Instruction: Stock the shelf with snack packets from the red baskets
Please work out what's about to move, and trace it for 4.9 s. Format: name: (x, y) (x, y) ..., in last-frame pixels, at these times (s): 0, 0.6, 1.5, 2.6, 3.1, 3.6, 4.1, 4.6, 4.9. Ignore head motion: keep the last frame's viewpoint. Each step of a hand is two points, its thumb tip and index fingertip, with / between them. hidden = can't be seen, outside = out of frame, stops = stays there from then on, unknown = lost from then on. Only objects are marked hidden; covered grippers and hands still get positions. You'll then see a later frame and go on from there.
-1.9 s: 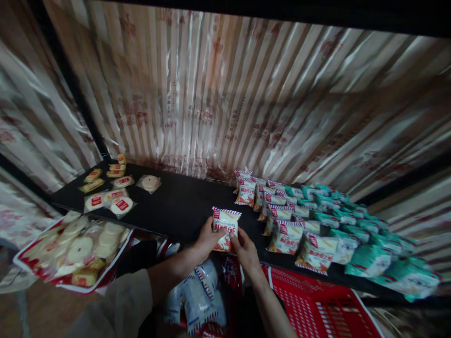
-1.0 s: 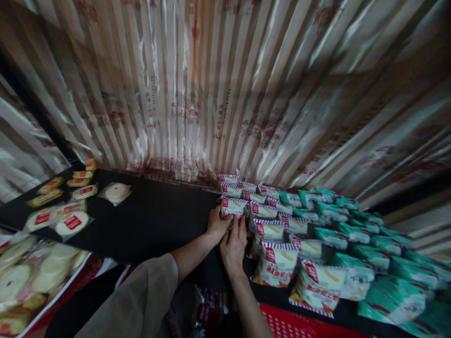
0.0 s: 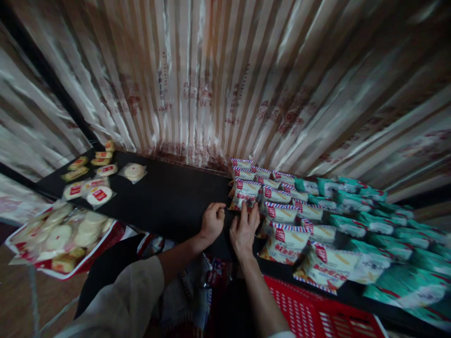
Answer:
white snack packet with striped edges: hidden hidden (191, 275) (228, 234) (241, 212) (247, 207) stops
left hand: (221, 211)/(226, 207) (182, 279)/(185, 270) (184, 268)/(188, 261) (221, 247)/(220, 237) (235, 222)/(232, 215) (242, 218)/(239, 212) (243, 217)/(240, 208) (242, 216)/(240, 207) (238, 219)/(236, 206)
right hand: (238, 217)/(243, 201) (192, 273)/(196, 260) (192, 281)/(200, 265) (231, 244)/(238, 230) (235, 247)/(241, 230) (238, 238)/(246, 223) stops

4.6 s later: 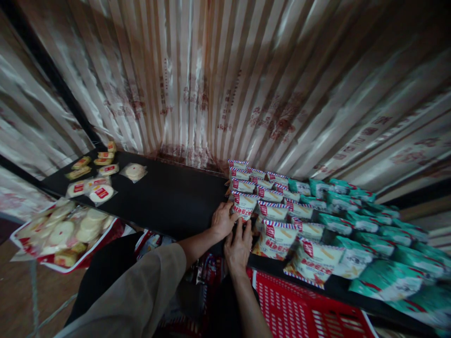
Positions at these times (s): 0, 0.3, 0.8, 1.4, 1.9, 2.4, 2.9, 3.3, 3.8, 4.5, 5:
white snack packet with striped edges: hidden hidden hidden (176, 293) (190, 296) (193, 274) (194, 255) (205, 249) (239, 232) (239, 222) (245, 225)
left hand: (237, 214)/(235, 205) (233, 216)/(231, 205) (163, 280)/(172, 271) (156, 307)/(172, 285) (172, 300)/(178, 279) (173, 278)/(177, 267) (180, 254)/(182, 251) (197, 253)/(194, 250) (228, 241)/(225, 236) (232, 232)/(229, 229) (238, 235)/(235, 230)
right hand: (232, 232)/(240, 218) (233, 233)/(240, 219) (180, 279)/(181, 266) (183, 283)/(187, 271) (193, 282)/(191, 287) (208, 264)/(195, 278) (218, 261)/(206, 261) (212, 259)/(213, 248) (245, 247)/(247, 237) (236, 253)/(248, 238) (234, 256)/(243, 241)

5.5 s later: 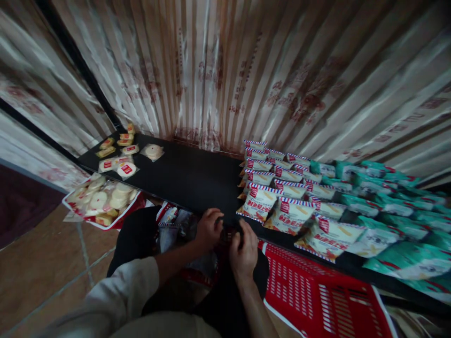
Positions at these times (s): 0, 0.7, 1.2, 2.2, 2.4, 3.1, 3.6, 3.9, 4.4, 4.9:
white snack packet with striped edges: hidden hidden (174, 238) (210, 225) (214, 219) (228, 156) (234, 152) stops
left hand: (219, 220)/(224, 215) (170, 242)/(167, 229) unknown
right hand: (237, 234)/(238, 221) (177, 242)/(174, 233) (179, 239)/(177, 232) (206, 233)/(219, 219) (212, 226)/(224, 213) (225, 170)/(229, 161) (228, 164)/(232, 158) (230, 166)/(235, 159) (229, 169)/(234, 161) (209, 200)/(207, 193)

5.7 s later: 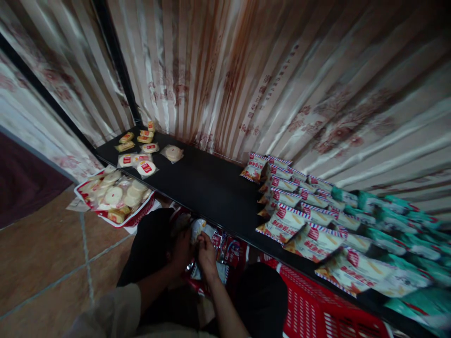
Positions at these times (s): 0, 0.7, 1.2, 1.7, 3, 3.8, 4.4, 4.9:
white snack packet with striped edges: (200, 232) (189, 254) (200, 243) (217, 216) (254, 174) stops
left hand: (193, 241)/(191, 230) (181, 260)/(187, 254) (193, 234)/(199, 233) (218, 212)/(216, 206) (253, 176)/(251, 171) (251, 178)/(250, 171) (217, 216)/(224, 216) (199, 249)/(202, 235)
right hand: (202, 239)/(200, 231) (199, 259)/(194, 238) (211, 248)/(205, 238) (230, 221)/(223, 217) (248, 192)/(254, 182) (247, 193)/(253, 185) (228, 228)/(223, 218) unknown

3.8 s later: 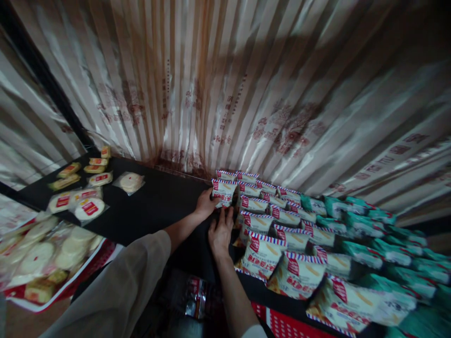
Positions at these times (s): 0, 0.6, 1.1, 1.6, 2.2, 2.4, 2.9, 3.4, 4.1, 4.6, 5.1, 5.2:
white snack packet with striped edges: hidden hidden (176, 282) (171, 295) (148, 324) (140, 329) (159, 302) (188, 246) (224, 205) stops
left hand: (219, 199)/(218, 191) (178, 264)/(187, 261) (166, 310)/(171, 284) (171, 313)/(167, 285) (147, 325)/(152, 313) (137, 330)/(142, 326) (143, 295)/(152, 292) (190, 252)/(188, 242) (221, 211)/(218, 203) unknown
right hand: (216, 220)/(222, 207) (191, 282)/(184, 266) unknown

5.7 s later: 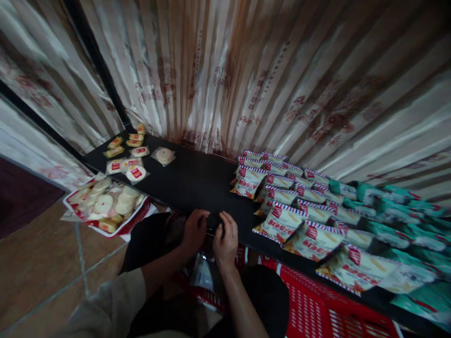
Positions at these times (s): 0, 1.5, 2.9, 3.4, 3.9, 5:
white snack packet with striped edges: hidden (191, 247) (204, 243) (221, 232) (228, 215) (250, 194)
left hand: (203, 218)/(209, 215) (178, 258)/(185, 244) (204, 232)/(203, 229) (212, 223)/(209, 224) unknown
right hand: (221, 227)/(218, 214) (197, 248)/(199, 252) (215, 254)/(214, 242) (237, 232)/(246, 221) (236, 223)/(241, 215) (247, 209)/(263, 200)

